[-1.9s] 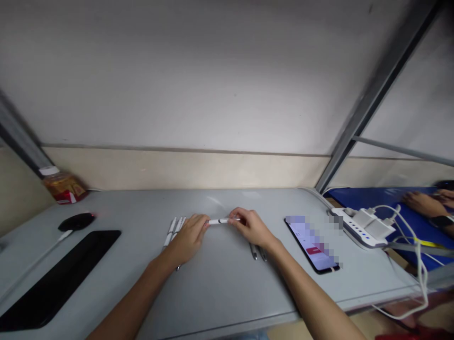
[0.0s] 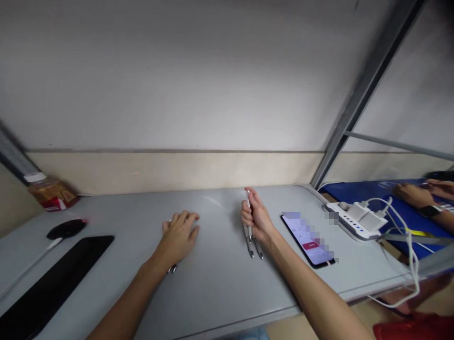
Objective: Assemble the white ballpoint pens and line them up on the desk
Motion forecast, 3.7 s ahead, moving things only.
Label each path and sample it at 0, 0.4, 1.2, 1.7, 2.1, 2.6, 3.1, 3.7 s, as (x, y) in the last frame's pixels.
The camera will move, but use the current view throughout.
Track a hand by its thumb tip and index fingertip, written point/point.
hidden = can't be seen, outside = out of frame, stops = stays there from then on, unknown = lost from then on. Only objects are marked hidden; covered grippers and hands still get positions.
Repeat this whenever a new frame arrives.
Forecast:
white ballpoint pen: (249, 215) (250, 215) (257, 215) (256, 234) (262, 251) stops
white ballpoint pen: hidden hidden (190, 229) (190, 229) (193, 229) (209, 232) (213, 219) (213, 221)
left hand: (196, 227)/(199, 223) (195, 227)/(195, 221) (193, 226)/(193, 223) (195, 227)/(197, 224) (196, 229)/(196, 229) (213, 231)/(211, 231) (209, 224)/(210, 222) (205, 225)/(207, 228)
right hand: (250, 193)/(247, 193) (250, 192)/(249, 192) (254, 194)/(250, 197) (256, 215)/(254, 215) (255, 217)/(253, 217) (228, 227)/(223, 217) (228, 213)/(229, 219) (228, 213)/(232, 231)

